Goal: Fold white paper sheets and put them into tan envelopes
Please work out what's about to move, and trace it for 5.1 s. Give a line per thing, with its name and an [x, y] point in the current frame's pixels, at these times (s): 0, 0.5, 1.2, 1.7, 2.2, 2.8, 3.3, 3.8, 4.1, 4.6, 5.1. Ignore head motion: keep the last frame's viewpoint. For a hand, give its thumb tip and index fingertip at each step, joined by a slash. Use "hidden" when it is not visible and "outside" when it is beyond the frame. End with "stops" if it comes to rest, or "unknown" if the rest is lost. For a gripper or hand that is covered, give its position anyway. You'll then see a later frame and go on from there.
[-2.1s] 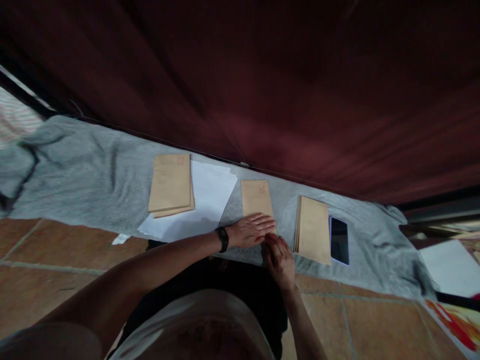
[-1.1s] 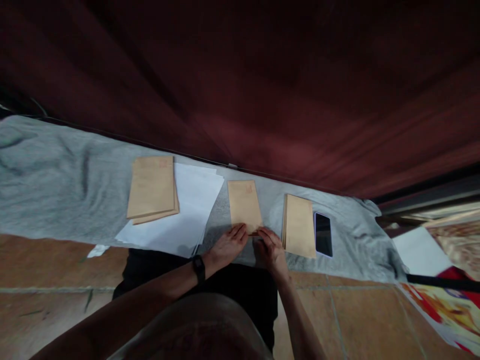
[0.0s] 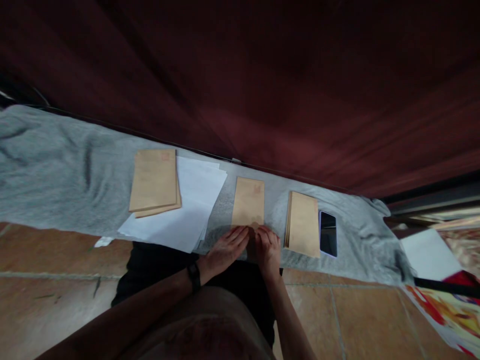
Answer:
left hand: [238, 245]/[250, 238] [243, 253]/[248, 235] [240, 259]/[242, 236] [238, 260]/[242, 237] [247, 248]/[253, 229] [256, 210]/[260, 197] [260, 196]/[262, 184] [260, 204]/[266, 194] [258, 217]/[265, 207] [248, 242]/[255, 227] [240, 246]/[249, 235]
right hand: [258, 237]/[254, 230] [249, 249]/[250, 233] [242, 253]/[242, 236] [246, 254]/[248, 237] [246, 253]/[248, 236] [247, 251]/[248, 234] [248, 251]/[249, 233] [247, 249]/[247, 233] [247, 250]/[247, 234] [248, 251]/[247, 235] [253, 248]/[248, 234]

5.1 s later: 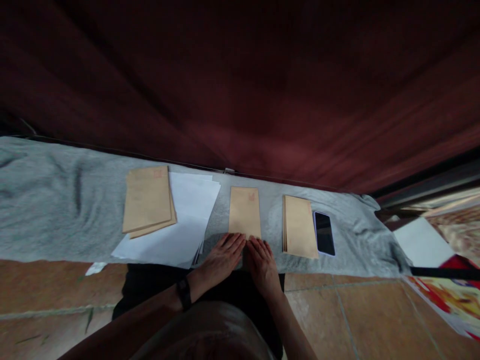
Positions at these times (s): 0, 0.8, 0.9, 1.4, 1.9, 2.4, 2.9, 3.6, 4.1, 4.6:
left hand: [238, 256]/[247, 244] [237, 250]/[245, 245] [238, 249]/[246, 244] [240, 250]/[248, 243] [241, 251]/[248, 244] [242, 252]/[247, 245] [241, 251]/[247, 244] [245, 242]/[249, 234] [256, 208]/[256, 193] [256, 206]/[256, 193]
right hand: [251, 257]/[246, 243] [258, 239]/[259, 235] [258, 239]/[258, 237] [258, 238]/[259, 234] [259, 237]/[263, 231] [248, 257]/[247, 240] stops

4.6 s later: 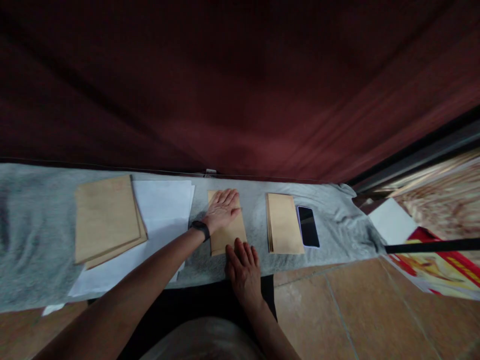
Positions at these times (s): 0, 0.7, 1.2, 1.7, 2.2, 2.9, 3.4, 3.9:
tan envelope: [227, 221] [227, 218] [225, 220] [231, 211] [229, 224] stops
left hand: [238, 210]/[238, 195] [220, 244]/[213, 226] [224, 248]/[223, 232] [215, 228]/[207, 218] [217, 224]/[216, 208] [240, 221]/[243, 206] [245, 243]/[253, 233] [243, 253]/[254, 246]
right hand: [233, 263]/[228, 247] [231, 263]/[226, 247] [235, 259]/[234, 242] [249, 243]/[248, 251] [237, 251]/[234, 259] [235, 251]/[230, 257] [234, 253]/[229, 261] unknown

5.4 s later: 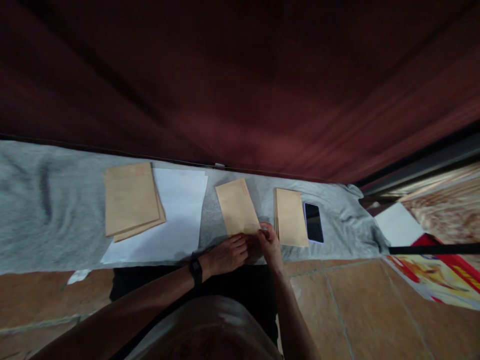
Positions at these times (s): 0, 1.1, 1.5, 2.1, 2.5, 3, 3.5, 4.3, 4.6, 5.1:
tan envelope: [238, 209] [247, 210] [248, 209] [256, 206] [246, 204] [248, 204] [266, 209] [293, 216] stops
left hand: [247, 258]/[256, 252] [240, 242]/[246, 229] [240, 246]/[249, 232] [241, 244]/[243, 225] [243, 234]/[244, 236] [245, 233]/[241, 232] [249, 235]/[245, 235] [245, 240]/[244, 240] stops
right hand: [259, 232]/[258, 226] [259, 236]/[260, 239] [254, 239]/[256, 241] [261, 238]/[263, 242] [253, 236]/[254, 241] [262, 231]/[257, 236] unknown

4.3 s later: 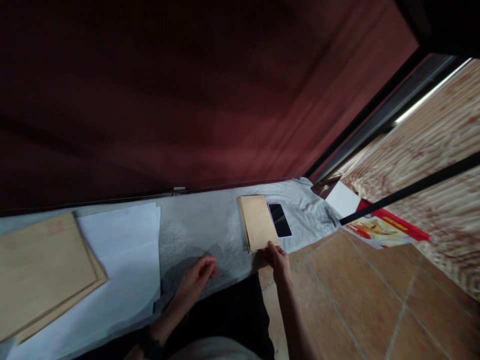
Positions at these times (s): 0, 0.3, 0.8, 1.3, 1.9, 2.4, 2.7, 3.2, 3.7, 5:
white paper sheet: [114, 271] [114, 271] [114, 271] [114, 271] [111, 269] [174, 263] [197, 245] [200, 241] stops
left hand: [215, 264]/[216, 264] [215, 264]/[216, 264] [214, 265]/[216, 265] [183, 286]/[185, 267] [137, 302]/[148, 286] [214, 291]/[217, 282] [186, 278]/[188, 264] [191, 268]/[191, 250] [195, 238]/[196, 221] [193, 222]/[188, 209]
right hand: [269, 241]/[270, 250] [268, 240]/[269, 250] [269, 241]/[269, 251] [258, 250]/[255, 256] [194, 265]/[196, 271] [203, 256]/[202, 255] [221, 246]/[220, 245] [222, 242]/[225, 229] [194, 235]/[195, 222] [209, 217]/[213, 206]

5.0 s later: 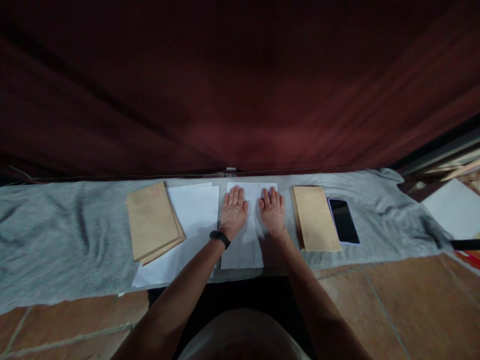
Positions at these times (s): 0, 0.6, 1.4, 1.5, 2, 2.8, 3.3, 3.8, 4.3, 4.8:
left hand: [246, 204]/[241, 190] [246, 205]/[243, 191] [247, 206]/[244, 193] [247, 210]/[244, 196] [254, 246]/[258, 230] [257, 267]/[261, 245] [257, 271]/[259, 246] stops
right hand: [261, 201]/[264, 190] [256, 199]/[259, 187] [257, 240]/[258, 223] [259, 240]/[260, 223] [261, 240]/[261, 224] [269, 247]/[271, 230] [256, 256]/[256, 238] [265, 259]/[266, 240] [268, 268]/[268, 247] [269, 272]/[264, 250]

